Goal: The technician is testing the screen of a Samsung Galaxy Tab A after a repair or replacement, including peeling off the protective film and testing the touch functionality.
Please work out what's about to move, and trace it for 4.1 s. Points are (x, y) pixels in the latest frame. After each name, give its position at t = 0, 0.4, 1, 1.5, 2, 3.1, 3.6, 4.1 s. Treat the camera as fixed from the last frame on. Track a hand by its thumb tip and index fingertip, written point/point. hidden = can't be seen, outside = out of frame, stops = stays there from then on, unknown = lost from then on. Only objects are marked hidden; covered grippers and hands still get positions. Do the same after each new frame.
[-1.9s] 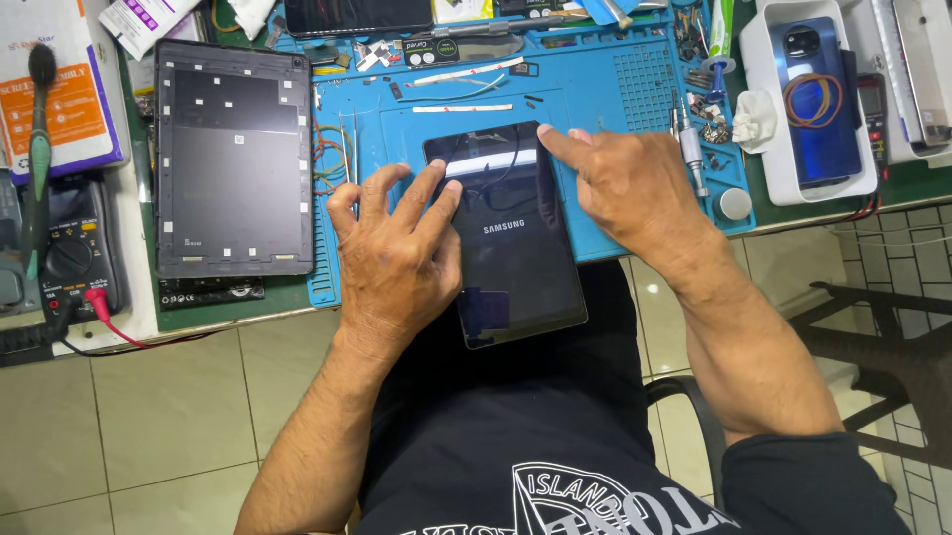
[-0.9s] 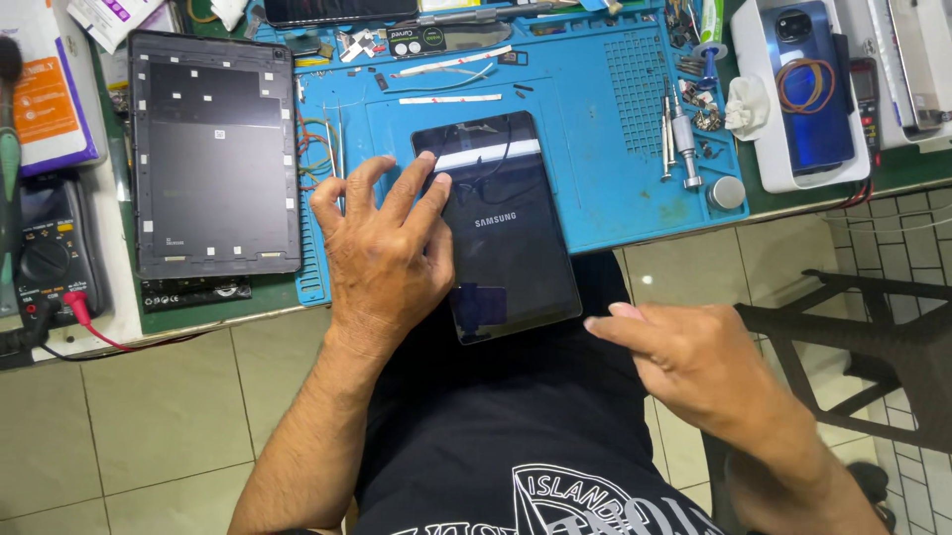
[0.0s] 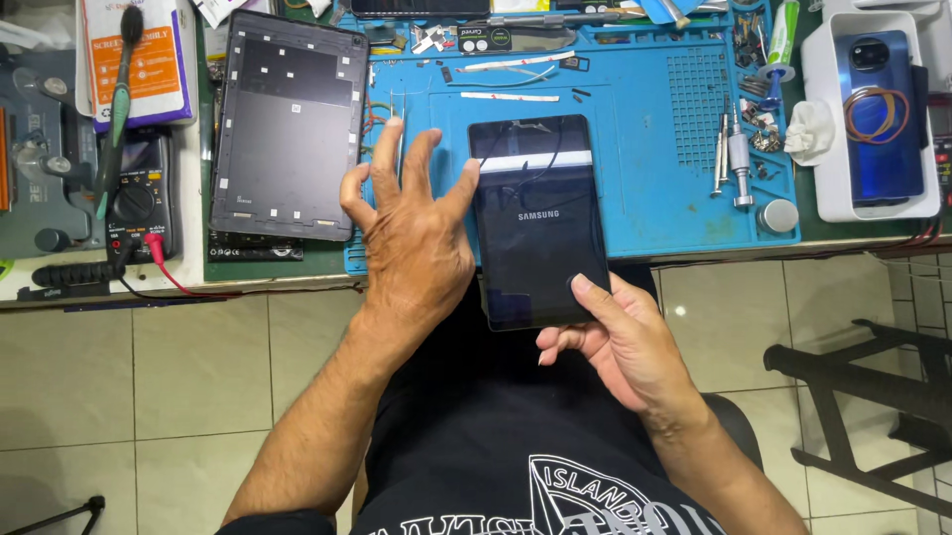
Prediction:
left hand: (443, 215)/(478, 171) (455, 350)/(491, 304) (483, 306)/(486, 305) (487, 308)/(483, 311) (485, 293)/(479, 295) (455, 134)/(456, 141) (455, 137)/(454, 143) (461, 173)/(462, 177)
right hand: (575, 281)/(568, 290) (578, 282)/(557, 282) (564, 287)/(556, 285) (565, 288)/(557, 286) (566, 290)/(559, 288) (565, 291)/(554, 280) (565, 289)/(553, 275) (562, 284)/(556, 285)

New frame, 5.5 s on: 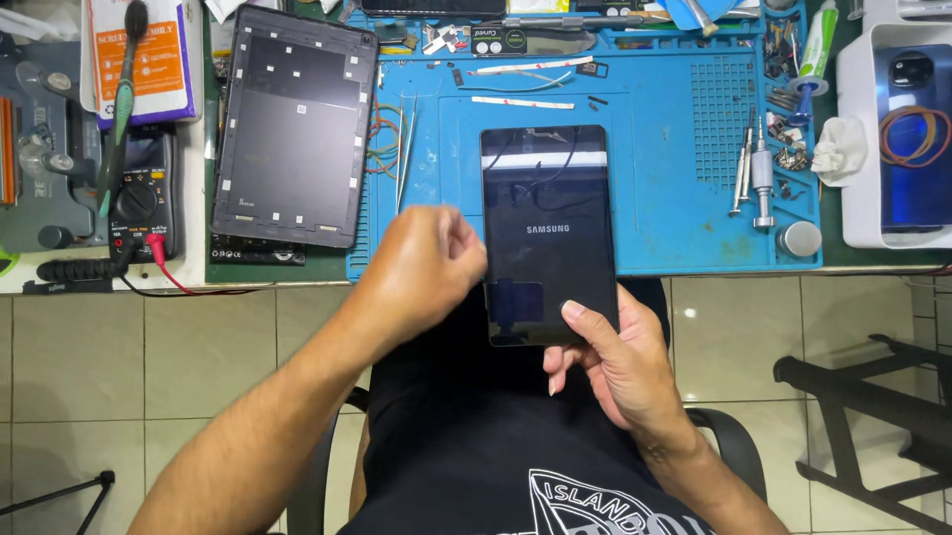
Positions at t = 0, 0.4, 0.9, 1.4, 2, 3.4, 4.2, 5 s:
left hand: (474, 250)/(468, 261) (474, 247)/(470, 256) (447, 134)/(472, 117) (508, 178)/(477, 134) (510, 314)/(488, 270) (585, 204)/(551, 132) (610, 191)/(597, 122) (534, 185)/(482, 124)

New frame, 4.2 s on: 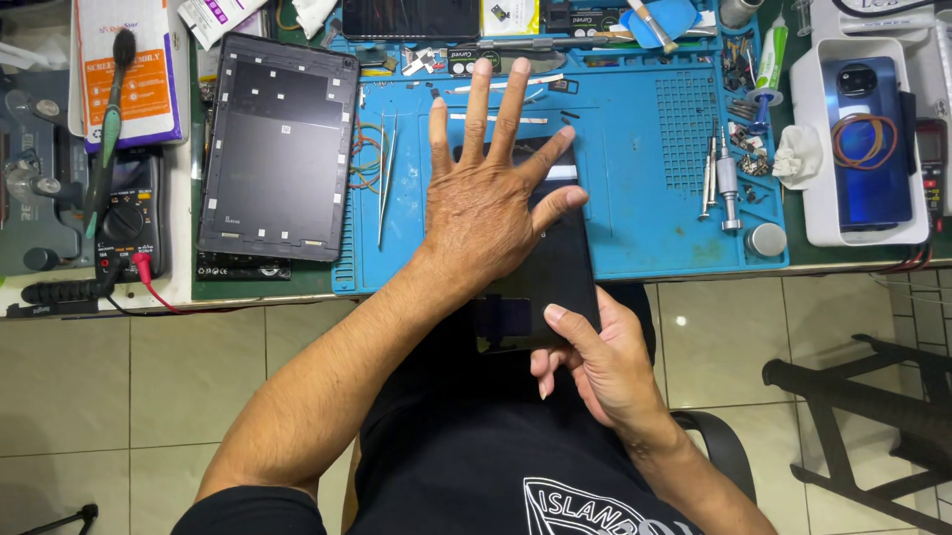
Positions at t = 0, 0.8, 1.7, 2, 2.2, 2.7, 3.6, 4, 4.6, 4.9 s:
left hand: (586, 196)/(571, 132) (513, 192)/(461, 135) (467, 195)/(455, 138) (463, 196)/(452, 144) (442, 222)/(440, 193) (513, 357)/(474, 350) (482, 328)/(513, 362) (485, 309)/(501, 321) (485, 306)/(502, 308) (484, 309)/(500, 302)
right hand: (548, 308)/(542, 292) (548, 308)/(542, 293) (546, 313)/(536, 290) (547, 314)/(538, 290) (550, 312)/(543, 298) (597, 292)/(550, 316) (606, 324)/(573, 325) (592, 291)/(559, 307) (575, 296)/(558, 297) (573, 297)/(556, 299)

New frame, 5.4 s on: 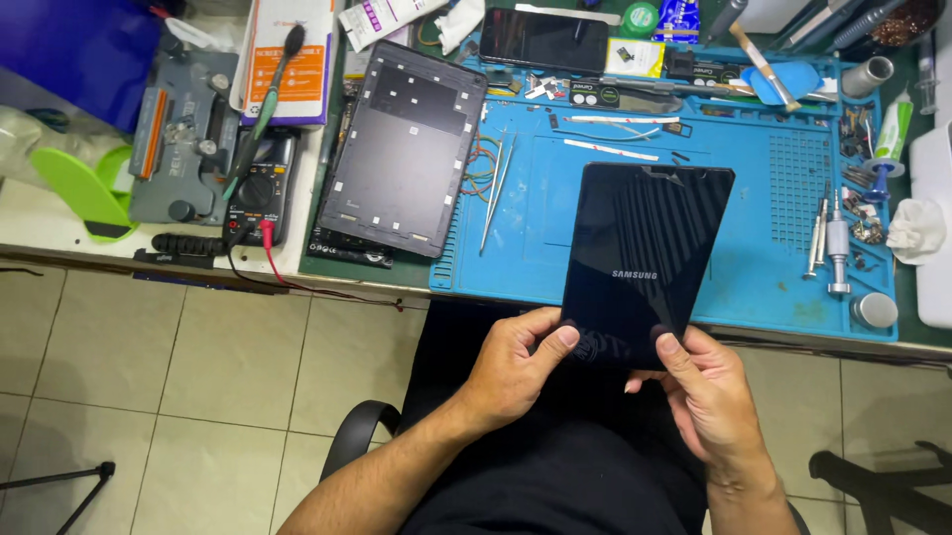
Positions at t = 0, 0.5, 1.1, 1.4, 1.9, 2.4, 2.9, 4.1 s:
left hand: (575, 327)/(574, 351) (573, 330)/(592, 331) (568, 330)/(583, 325) (567, 332)/(584, 325) (565, 331)/(581, 326) (577, 330)/(563, 360) (576, 332)/(590, 341) (576, 332)/(583, 352)

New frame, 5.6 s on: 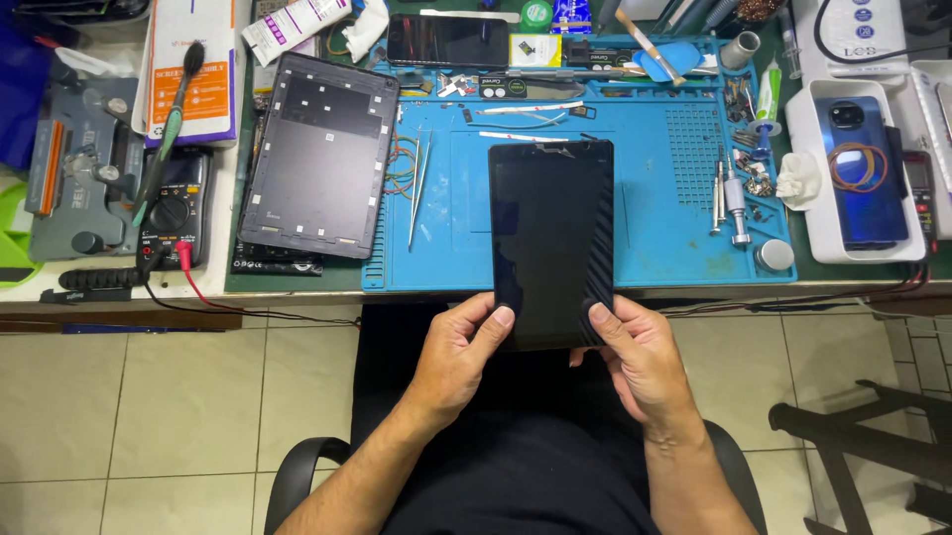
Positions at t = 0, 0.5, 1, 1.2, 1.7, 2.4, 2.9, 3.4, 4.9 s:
black Samsung tablet: (552, 245) (553, 246) (551, 245) (549, 249) (549, 248) (555, 247) (551, 254) (518, 286) (535, 231)
left hand: (504, 312)/(523, 305) (503, 314)/(520, 308) (502, 314)/(520, 308) (497, 314)/(515, 310) (501, 314)/(518, 308) (497, 317)/(513, 310) (500, 324)/(516, 316) (443, 259)/(560, 263) (455, 216)/(550, 202)
right hand: (592, 307)/(574, 308) (591, 305)/(572, 307) (592, 300)/(572, 309) (594, 301)/(574, 310) (593, 300)/(572, 309) (591, 308)/(573, 304) (590, 316)/(572, 314) (575, 349)/(559, 346) (575, 407)/(581, 308)

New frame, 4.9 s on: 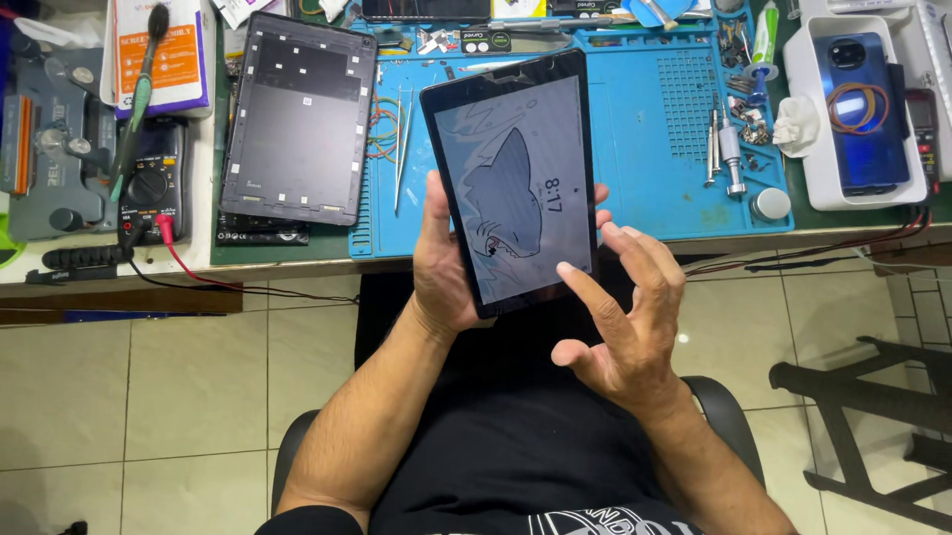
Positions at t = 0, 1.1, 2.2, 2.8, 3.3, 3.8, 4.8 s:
black Samsung tablet: (516, 187) (534, 219) (526, 236) (506, 271) (509, 272) (510, 275) (520, 253)
left hand: (432, 176)/(531, 157) (454, 198)/(538, 198) (440, 208)/(525, 201) (451, 244)/(560, 250) (453, 247)/(570, 262) (446, 250)/(569, 263) (440, 227)/(576, 221)
right hand: (560, 361)/(565, 264) (629, 349)/(613, 244) (648, 271)/(635, 235) (609, 231)/(597, 222) (594, 225)/(590, 216) (595, 224)/(588, 221) (632, 216)/(614, 205)

